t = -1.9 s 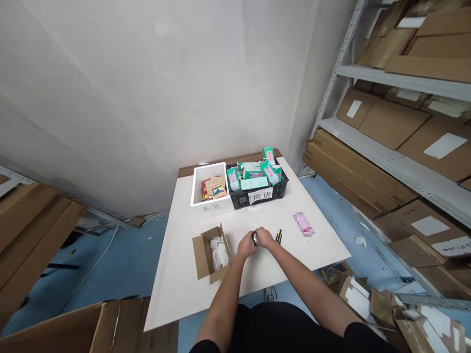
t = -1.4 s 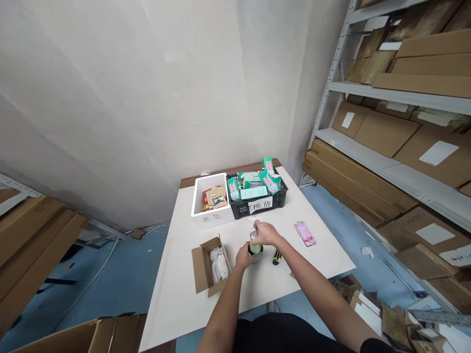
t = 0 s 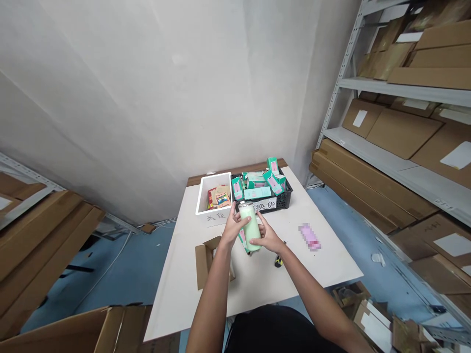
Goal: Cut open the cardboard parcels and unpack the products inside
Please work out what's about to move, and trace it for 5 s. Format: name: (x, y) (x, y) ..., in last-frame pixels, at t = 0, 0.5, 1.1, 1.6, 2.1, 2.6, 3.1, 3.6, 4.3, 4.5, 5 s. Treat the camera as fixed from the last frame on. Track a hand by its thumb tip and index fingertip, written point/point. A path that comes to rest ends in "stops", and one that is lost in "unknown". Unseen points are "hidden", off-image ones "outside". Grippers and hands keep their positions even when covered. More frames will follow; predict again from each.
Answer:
green and pink product box: (245, 244) (245, 244) (245, 244) (245, 244) (245, 244) (240, 223) (253, 228) (258, 240) (258, 248) stops
light green bottle: (250, 227) (249, 225) (248, 225) (254, 227) (255, 239) (265, 233) (258, 219) (267, 237) (263, 247) stops
left hand: (251, 216)/(232, 200) (250, 214)/(230, 198) (250, 217)/(230, 201) (257, 223)/(241, 203) (255, 241)/(252, 225) (245, 235)/(242, 228) (258, 249)/(260, 246) (259, 257)/(262, 254) (257, 259)/(259, 257) (257, 259)/(257, 254) (256, 259)/(255, 247)
right hand: (249, 242)/(257, 211) (249, 239)/(260, 208) (249, 241)/(259, 210) (259, 228)/(263, 208) (257, 228)/(254, 219) (269, 225)/(270, 220) (264, 213)/(269, 207) (268, 233)/(269, 224) (262, 247)/(261, 236) (260, 252)/(257, 243) (266, 256)/(269, 244)

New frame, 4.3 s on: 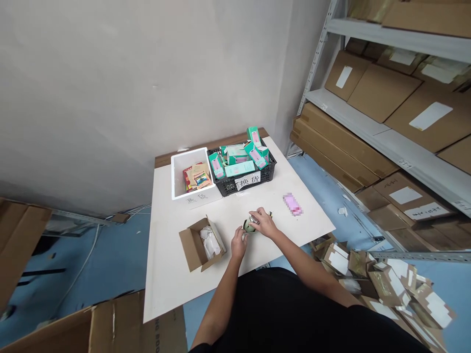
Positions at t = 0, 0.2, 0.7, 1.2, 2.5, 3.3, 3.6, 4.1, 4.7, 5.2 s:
open cardboard box with white packing: (204, 244) (204, 244) (204, 244) (204, 244) (204, 244) (209, 245) (214, 238) (273, 209) (392, 270) (399, 283)
green and pink product box: (247, 229) (246, 228) (248, 226) (241, 207) (215, 151) (223, 151) stops
left hand: (246, 235)/(247, 233) (245, 234)/(245, 230) (244, 234)/(242, 224) (239, 210)/(237, 205) (215, 170)/(214, 161) (216, 264)/(212, 259) (219, 258)/(219, 256) (262, 232)/(264, 230) (362, 279)/(371, 284) (358, 271)/(368, 265)
right hand: (250, 224)/(247, 214) (247, 228)/(244, 220) (253, 230)/(255, 219) (244, 210)/(248, 209) (224, 164)/(223, 155) (223, 256)/(215, 248) (230, 259)/(224, 243) (275, 237)/(274, 235) (375, 302)/(379, 297) (390, 302)/(395, 290)

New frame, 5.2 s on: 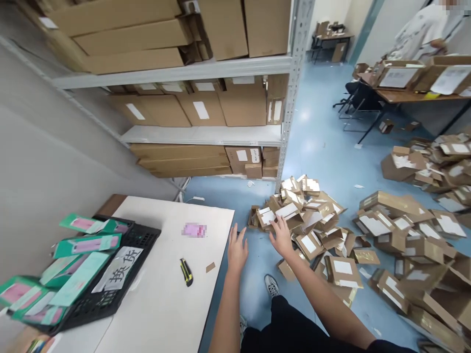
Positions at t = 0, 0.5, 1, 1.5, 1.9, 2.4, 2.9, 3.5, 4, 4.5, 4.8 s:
left hand: (243, 238)/(246, 227) (197, 300)/(188, 287) outside unknown
right hand: (271, 231)/(268, 220) (220, 267)/(207, 255) outside unknown

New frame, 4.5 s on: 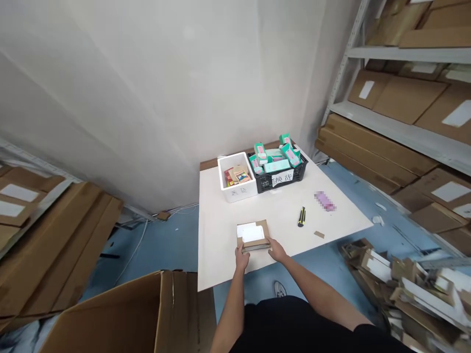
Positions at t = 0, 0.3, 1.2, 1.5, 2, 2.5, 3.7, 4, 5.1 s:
black and yellow utility knife: (302, 217) (302, 217) (301, 211) (300, 215) (271, 205) (277, 214) (289, 203) (286, 208) (288, 211)
small taped parcel with white label: (253, 235) (253, 227) (264, 216) (273, 216) stops
left hand: (248, 252)/(243, 240) (243, 237)/(240, 228) (267, 226)/(261, 210) (273, 227)/(268, 207) (276, 227)/(265, 209) (276, 226)/(267, 211) (269, 226)/(267, 217) stops
right hand: (270, 249)/(265, 236) (267, 233)/(265, 225) (298, 212)/(300, 207) (299, 215)/(303, 217) (276, 209)/(270, 202) (277, 226)/(275, 213) (290, 205)/(289, 199) (291, 212)/(287, 207) (294, 215)/(289, 211)

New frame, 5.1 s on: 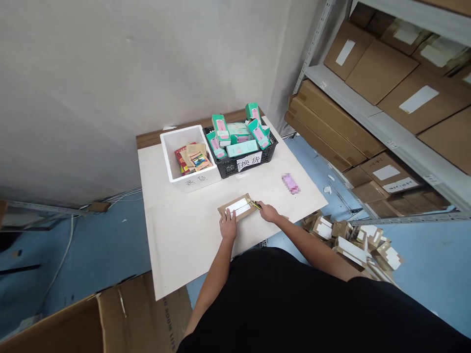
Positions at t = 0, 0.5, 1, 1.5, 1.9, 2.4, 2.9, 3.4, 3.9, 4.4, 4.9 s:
black and yellow utility knife: (255, 204) (264, 205) (258, 189) (266, 189) (266, 202) (266, 206) (268, 202) (267, 203) (273, 205) (255, 195) (243, 211)
small taped parcel with white label: (237, 209) (239, 209) (245, 208) (247, 208) (250, 208) (250, 208) (249, 206) (249, 207) (253, 205) (246, 208) (230, 216)
left hand: (236, 220)/(234, 211) (232, 213)/(229, 206) (234, 222)/(239, 211) (250, 219)/(245, 207) (254, 215)/(248, 207) (256, 216)/(248, 208) (255, 214)/(247, 207) (255, 214)/(248, 207) (248, 209)/(245, 201) (237, 231)/(240, 217) (219, 238)/(224, 220)
right hand: (261, 210)/(257, 204) (260, 210)/(264, 202) (252, 196)/(261, 187) (261, 196)/(268, 186) (271, 208)/(266, 200) (272, 215)/(267, 206) (275, 212)/(268, 201) (274, 214)/(266, 204) (269, 211)/(278, 203) (252, 196)/(253, 199) (241, 206)/(244, 212)

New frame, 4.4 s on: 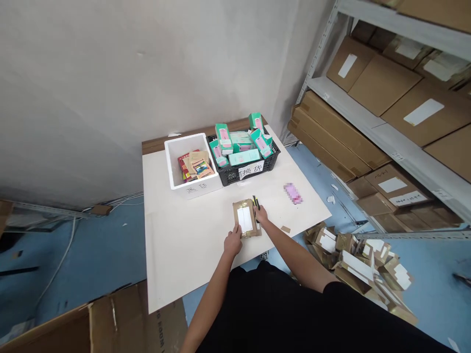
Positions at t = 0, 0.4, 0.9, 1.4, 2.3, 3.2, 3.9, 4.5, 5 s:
black and yellow utility knife: (256, 204) (243, 220) (221, 227) (205, 224) (217, 233) (250, 205) (252, 216) (256, 223) (253, 219)
small taped parcel with white label: (247, 218) (229, 225) (207, 239) (209, 238) (214, 233) (233, 223) (234, 223) stops
left hand: (236, 241)/(240, 227) (218, 248)/(224, 229) (203, 253)/(200, 230) (205, 256)/(204, 230) (217, 248)/(208, 227) (237, 237)/(234, 228) (233, 235)/(232, 222) (234, 235)/(232, 222) (222, 229)/(223, 219)
right hand: (253, 205)/(253, 208) (242, 215)/(244, 221) (218, 226)/(220, 228) (209, 230)/(205, 220) (217, 247)/(216, 230) (242, 215)/(250, 200) (255, 222)/(254, 214) (260, 229)/(257, 223) (243, 219)/(257, 214)

